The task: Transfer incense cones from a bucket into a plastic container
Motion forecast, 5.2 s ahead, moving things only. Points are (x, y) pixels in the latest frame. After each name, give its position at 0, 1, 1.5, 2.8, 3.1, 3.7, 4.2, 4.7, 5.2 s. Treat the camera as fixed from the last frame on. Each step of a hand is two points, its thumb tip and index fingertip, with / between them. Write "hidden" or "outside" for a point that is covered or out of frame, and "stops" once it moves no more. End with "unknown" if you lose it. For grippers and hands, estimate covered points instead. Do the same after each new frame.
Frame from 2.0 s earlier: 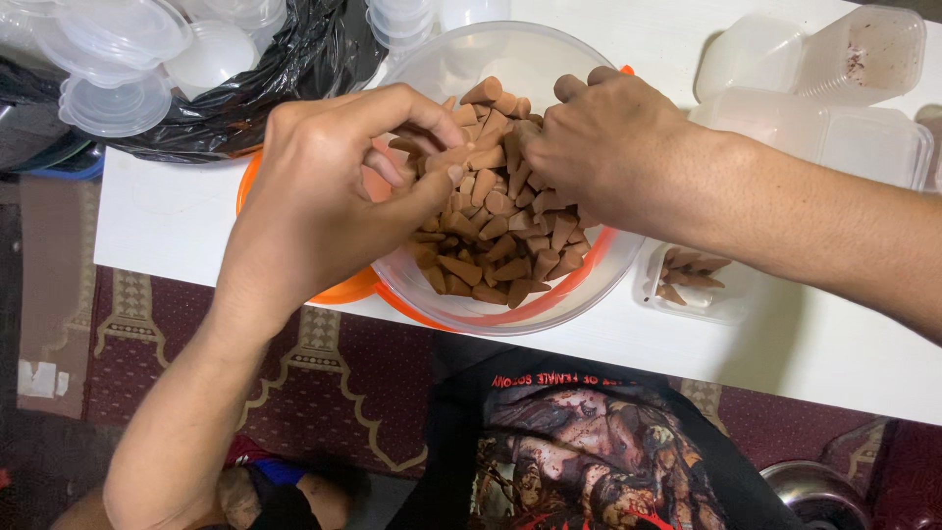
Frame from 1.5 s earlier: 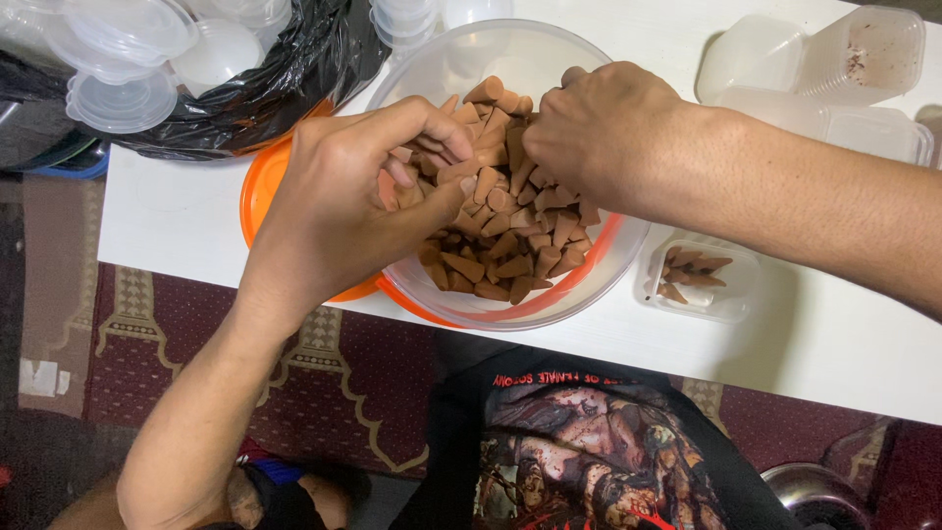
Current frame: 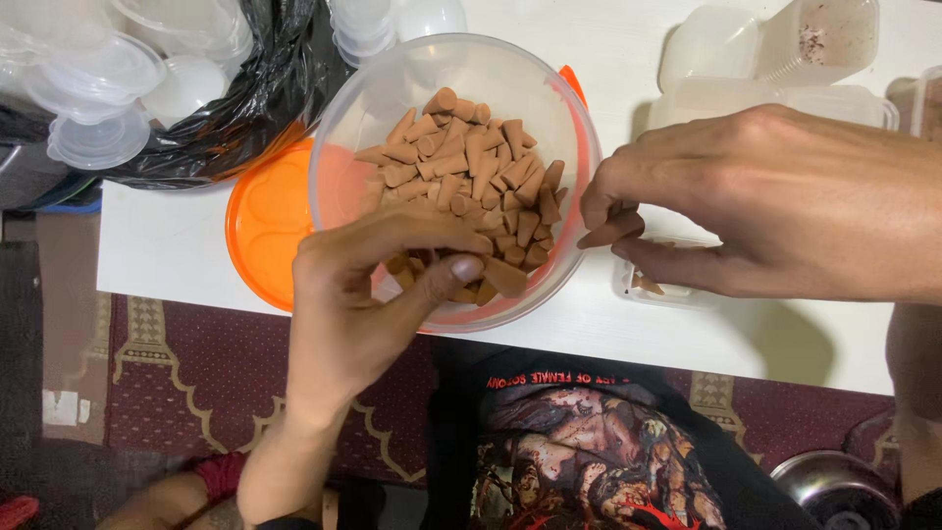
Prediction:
brown incense cone: (503, 275) (695, 297) (677, 289) (670, 284) stops
brown incense cone: (608, 233) (739, 292) (708, 294) (681, 286) stops
left hand: (475, 262)/(477, 252) (695, 302)/(714, 290) (658, 304)/(701, 280) (675, 292)/(686, 276) (668, 294)/(678, 273) (664, 294)/(674, 271) (662, 298)/(673, 267) (661, 297)/(671, 262) (659, 294)/(664, 262)
right hand: (631, 255)/(604, 240) (811, 306)/(779, 284) (749, 305)/(728, 294) (708, 299)/(699, 293) (704, 300)/(697, 297) (705, 299)/(699, 296) (711, 295)/(703, 284) (695, 297)/(694, 289) (697, 300)/(704, 302)

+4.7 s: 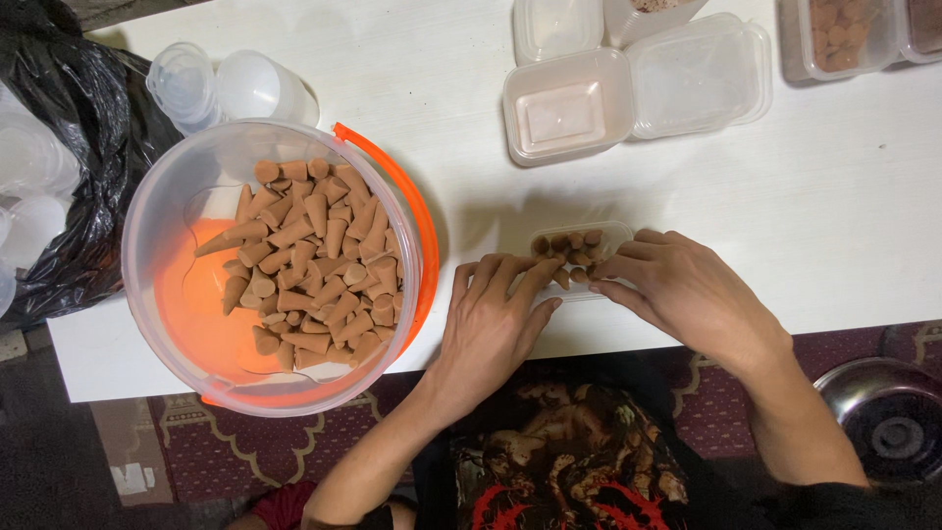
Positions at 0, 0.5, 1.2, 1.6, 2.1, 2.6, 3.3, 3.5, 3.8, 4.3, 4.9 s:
left hand: (555, 301)/(556, 263) (552, 299)/(549, 265) (552, 299)/(547, 263) (552, 301)/(549, 263) (547, 304)/(541, 257) (547, 319)/(538, 267) outside/(341, 444) (248, 470)/(229, 400) (195, 409)/(152, 377) (168, 406)/(132, 373) (158, 395)/(129, 362)
right hand: (589, 294)/(593, 281) (597, 292)/(610, 290) (598, 291)/(609, 287) (599, 293)/(606, 287) (614, 288)/(610, 277) (640, 269)/(626, 244) (532, 284)/(524, 269) (457, 286)/(454, 270) (316, 277)/(301, 263) (286, 204)/(272, 202) (257, 199)/(264, 204)

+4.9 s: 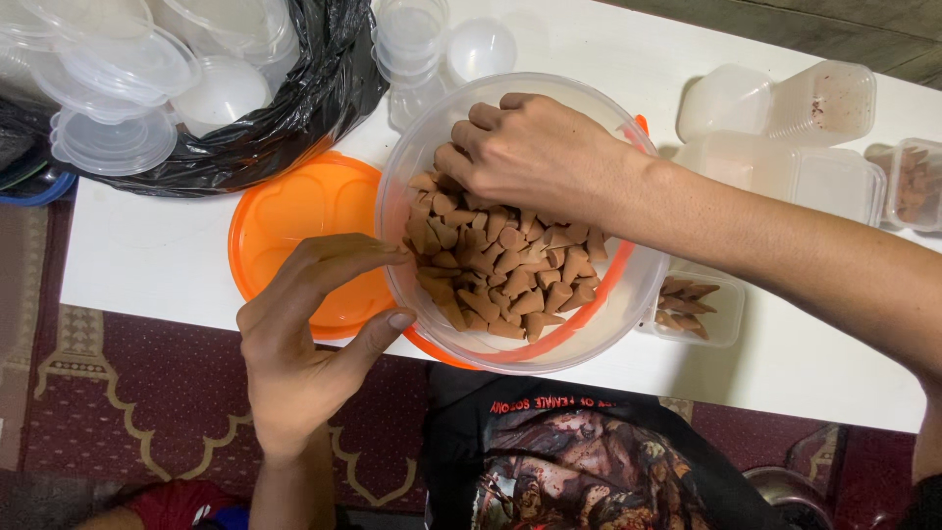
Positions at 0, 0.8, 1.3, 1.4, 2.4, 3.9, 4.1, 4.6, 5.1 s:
brown incense cone: hidden hidden (570, 223) (580, 237) (636, 247) (799, 294) (765, 302) (721, 299) (704, 292)
brown incense cone: hidden hidden hidden hidden hidden (843, 407) (815, 378) (706, 267) (697, 261)
left hand: (412, 304)/(391, 259) (432, 292)/(412, 251) (418, 234)/(443, 250) (428, 234)/(448, 256) (428, 182)/(444, 185) (840, 401)/(852, 393) (810, 374)/(824, 375) (697, 274)/(708, 256) (695, 268)/(700, 252)
right hand: (473, 150)/(476, 157) (541, 170)/(551, 174) (592, 240)/(589, 209) (602, 246)/(592, 217) (659, 248)/(668, 243) (819, 324)/(824, 296) (784, 326)/(775, 303) (731, 315)/(735, 312) (720, 315)/(727, 314)

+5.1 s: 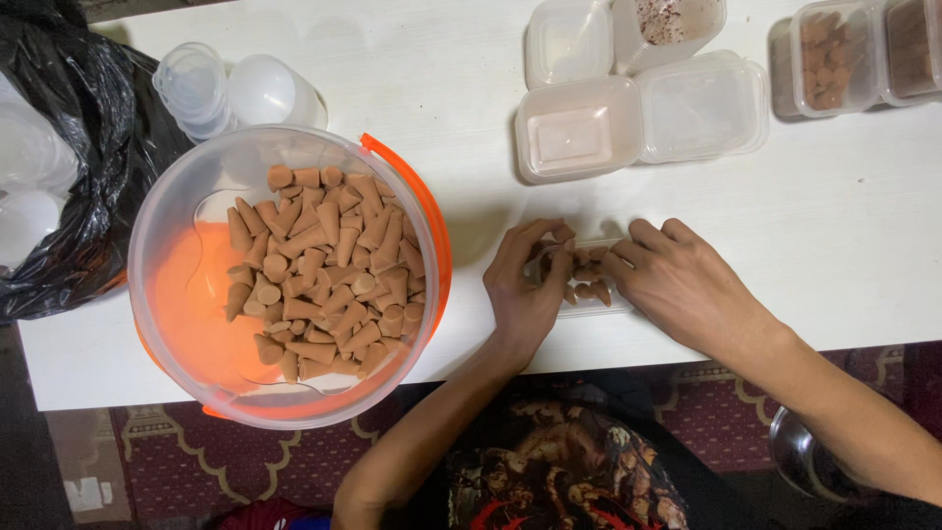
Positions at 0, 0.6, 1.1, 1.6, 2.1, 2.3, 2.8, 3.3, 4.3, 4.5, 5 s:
brown incense cone: (562, 233) (559, 230) (559, 231) (566, 239) (600, 261) (602, 262) (620, 272) (608, 270) stops
left hand: (565, 239)/(559, 223) (566, 239)/(558, 221) (565, 240)/(561, 222) (562, 249)/(556, 236) (590, 271)/(586, 260) (592, 270)/(592, 261) (586, 332)/(560, 225) (575, 323)/(566, 238) (577, 331)/(564, 237) (577, 344)/(556, 249) (531, 519)/(526, 443)
right hand: (622, 276)/(631, 272) (615, 279)/(626, 272) (614, 274)/(624, 267) (631, 274)/(633, 262) (595, 283)/(605, 257) (598, 281)/(606, 257) (637, 290)/(634, 271) (616, 296)/(615, 280) (617, 289)/(608, 259) (631, 286)/(621, 252) (605, 270)/(603, 250)

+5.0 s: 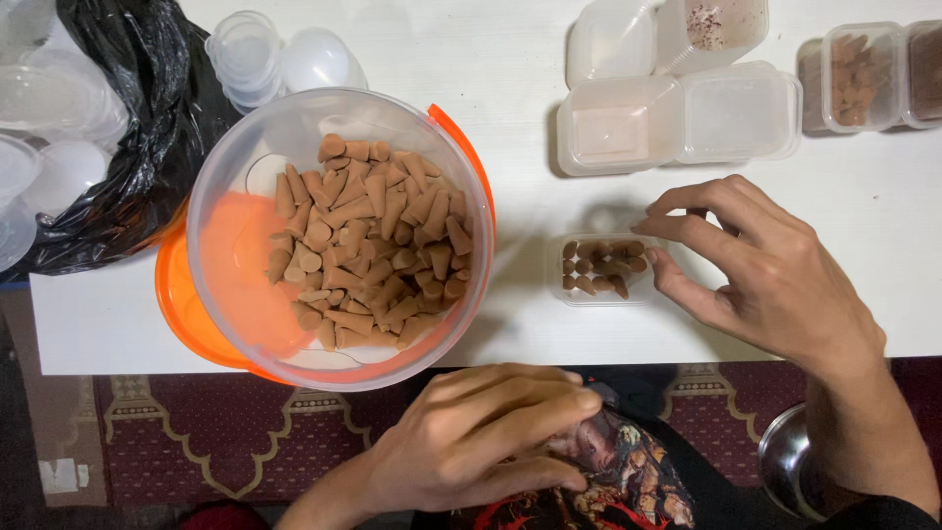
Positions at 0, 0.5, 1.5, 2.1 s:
left hand: (586, 478)/(588, 402) (243, 323)/(215, 293) (155, 184)/(193, 130) (161, 176)/(196, 147)
right hand: (651, 253)/(651, 233) (490, 214)/(475, 210) (390, 185)/(350, 194) (374, 220)/(348, 208)

